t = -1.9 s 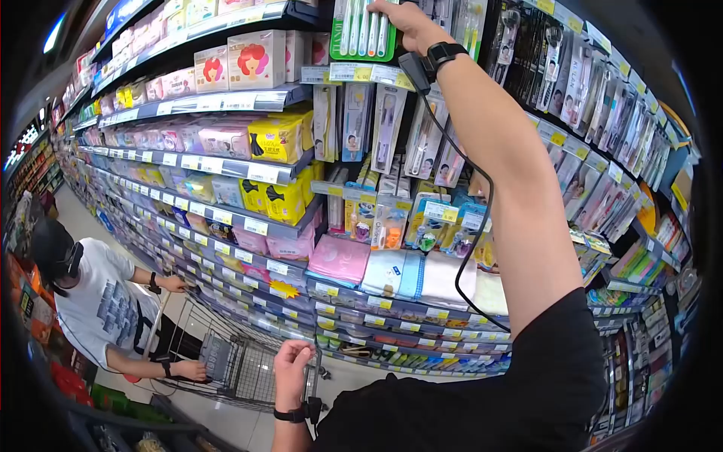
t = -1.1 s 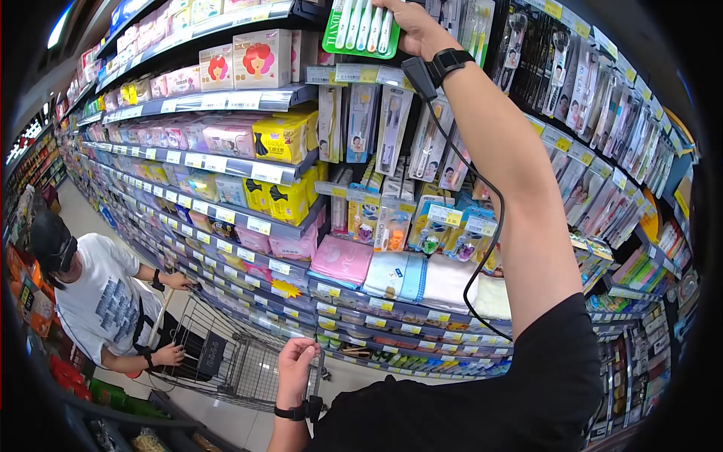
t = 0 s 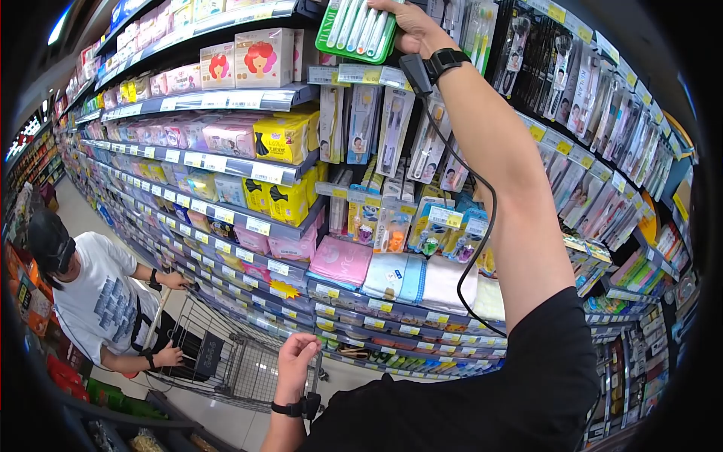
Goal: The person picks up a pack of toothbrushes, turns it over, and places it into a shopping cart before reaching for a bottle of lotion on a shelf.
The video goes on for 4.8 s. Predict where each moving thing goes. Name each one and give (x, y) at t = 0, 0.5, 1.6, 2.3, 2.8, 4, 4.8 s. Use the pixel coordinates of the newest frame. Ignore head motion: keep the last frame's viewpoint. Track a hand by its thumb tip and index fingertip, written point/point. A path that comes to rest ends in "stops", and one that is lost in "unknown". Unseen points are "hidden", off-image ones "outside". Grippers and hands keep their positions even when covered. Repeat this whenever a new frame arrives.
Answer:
green and white toothbrush packs: (360, 25) (351, 17) (351, 7) (348, 10) (349, 12) (326, 57) (292, 367)
left hand: (312, 344)/(312, 338) (344, 294)/(344, 285) (341, 10)/(307, 17) (346, 12)/(323, 14) (348, 14)/(334, 10) (308, 84)/(301, 66) (276, 386)/(260, 373)
right hand: (371, 6)/(368, 4) outside outside outside outside outside (308, 354)/(300, 335)

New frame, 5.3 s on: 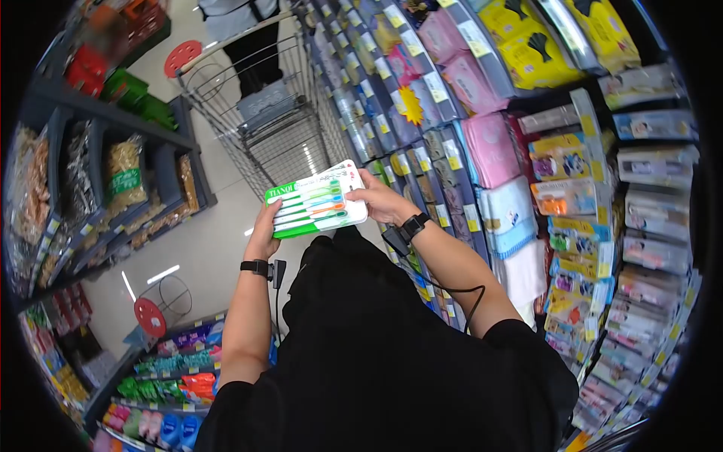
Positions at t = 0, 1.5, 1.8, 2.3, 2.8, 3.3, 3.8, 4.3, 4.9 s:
green and white toothbrush packs: (316, 201) (266, 89) (273, 102) (278, 108) (273, 110) (254, 96) stops
left hand: (278, 201)/(284, 195) (226, 90)/(229, 93) (235, 102)/(237, 108) (243, 111)/(243, 113) (227, 105)/(223, 112) (313, 249)/(307, 253) (381, 301)/(372, 294) (382, 326)/(376, 322) (345, 317)/(342, 315)
right hand: (348, 194)/(346, 178) (258, 64)/(263, 65) (257, 78)/(266, 81) (273, 77)/(286, 80) (338, 100)/(338, 98) (398, 277)/(400, 283) (435, 371)/(433, 373) (427, 362)/(426, 363) (424, 371)/(422, 373)

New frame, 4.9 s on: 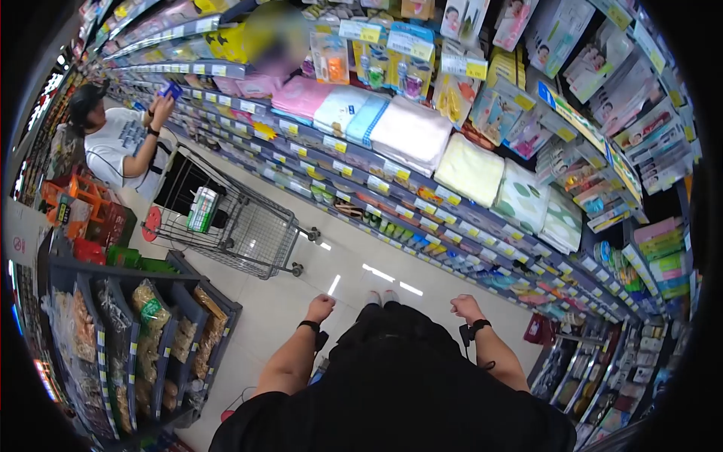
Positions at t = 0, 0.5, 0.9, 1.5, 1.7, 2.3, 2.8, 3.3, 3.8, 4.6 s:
left hand: (333, 301)/(332, 302) (357, 294)/(355, 296) (413, 295)/(412, 295) (493, 343)/(485, 340) (509, 335)/(503, 332) (572, 321)/(570, 318) unknown
right hand: (453, 302)/(454, 306) (473, 347)/(473, 349) (470, 365)/(467, 367) (504, 387)/(500, 389) (513, 379)/(508, 381) (552, 363)/(549, 364) (579, 327)/(579, 327) (569, 350)/(569, 350) (577, 340)/(576, 342) (577, 346)/(577, 347)

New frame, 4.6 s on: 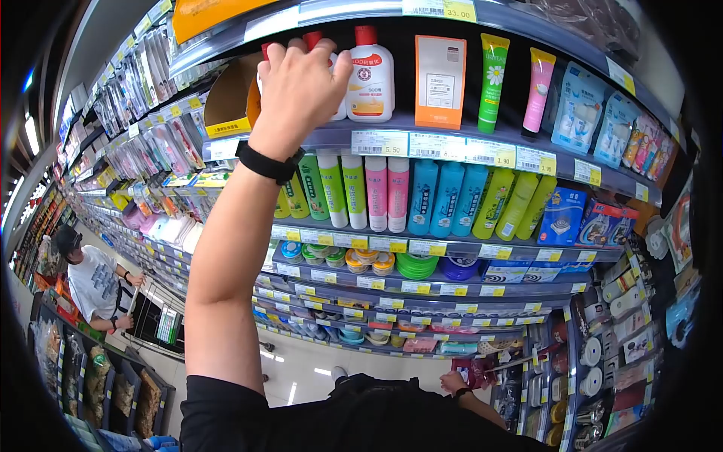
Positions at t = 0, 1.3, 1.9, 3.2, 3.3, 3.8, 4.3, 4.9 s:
left hand: (344, 59)/(330, 47) (417, 85)/(393, 43) (395, 75)/(380, 38) (412, 284)/(408, 283) (405, 311)/(393, 314) (311, 395)/(307, 397) (297, 386)/(293, 387) (254, 397)/(255, 399)
right hand: (440, 378)/(443, 379) (443, 376)/(444, 377) (445, 380)/(447, 382) (450, 380)/(448, 383) (452, 380)/(450, 384) (445, 375)/(447, 379) (414, 372)/(415, 373) (355, 383)/(355, 384)

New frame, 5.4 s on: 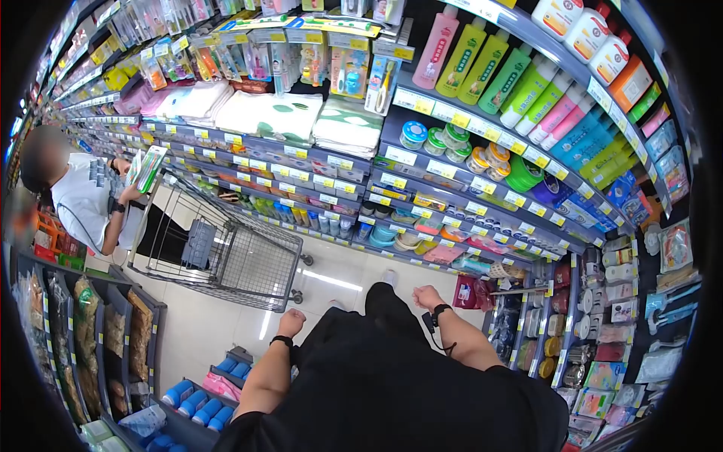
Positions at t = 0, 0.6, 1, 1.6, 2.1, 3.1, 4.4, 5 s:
left hand: (302, 318)/(302, 319) (297, 314)/(298, 315) (297, 307)/(297, 308) (292, 303)/(291, 307) (280, 307)/(281, 310) (297, 304)/(296, 305) stops
right hand: (413, 289)/(413, 295) (406, 278)/(410, 292) (411, 281)/(415, 287) (405, 205)/(406, 211) (407, 260)/(407, 266) (401, 271)/(401, 275) (391, 274)/(392, 276) (390, 268)/(392, 271)

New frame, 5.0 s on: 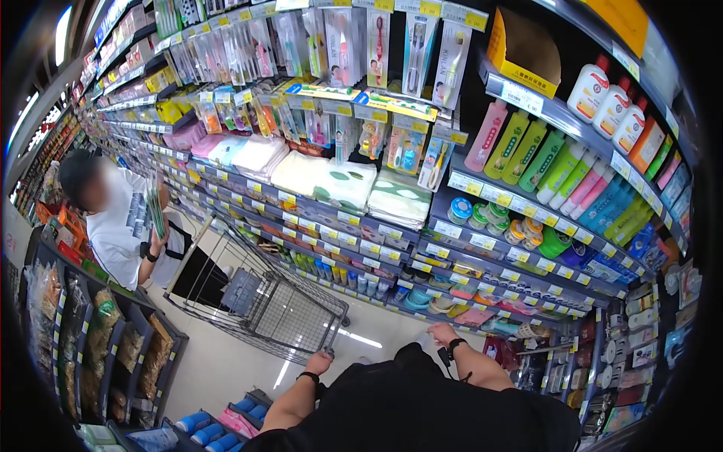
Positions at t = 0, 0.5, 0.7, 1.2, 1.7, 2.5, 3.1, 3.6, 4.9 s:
metal wire shopping cart: (264, 301) (265, 301) (266, 301) (269, 303) (271, 307) (273, 308) stops
right hand: (428, 330)/(429, 333) (426, 331)/(430, 333) (426, 331)/(429, 333) (430, 331)/(430, 333) (431, 333)/(430, 337) (428, 335)/(428, 342) (427, 339)/(424, 342) (424, 336)/(426, 344) (567, 20)/outside

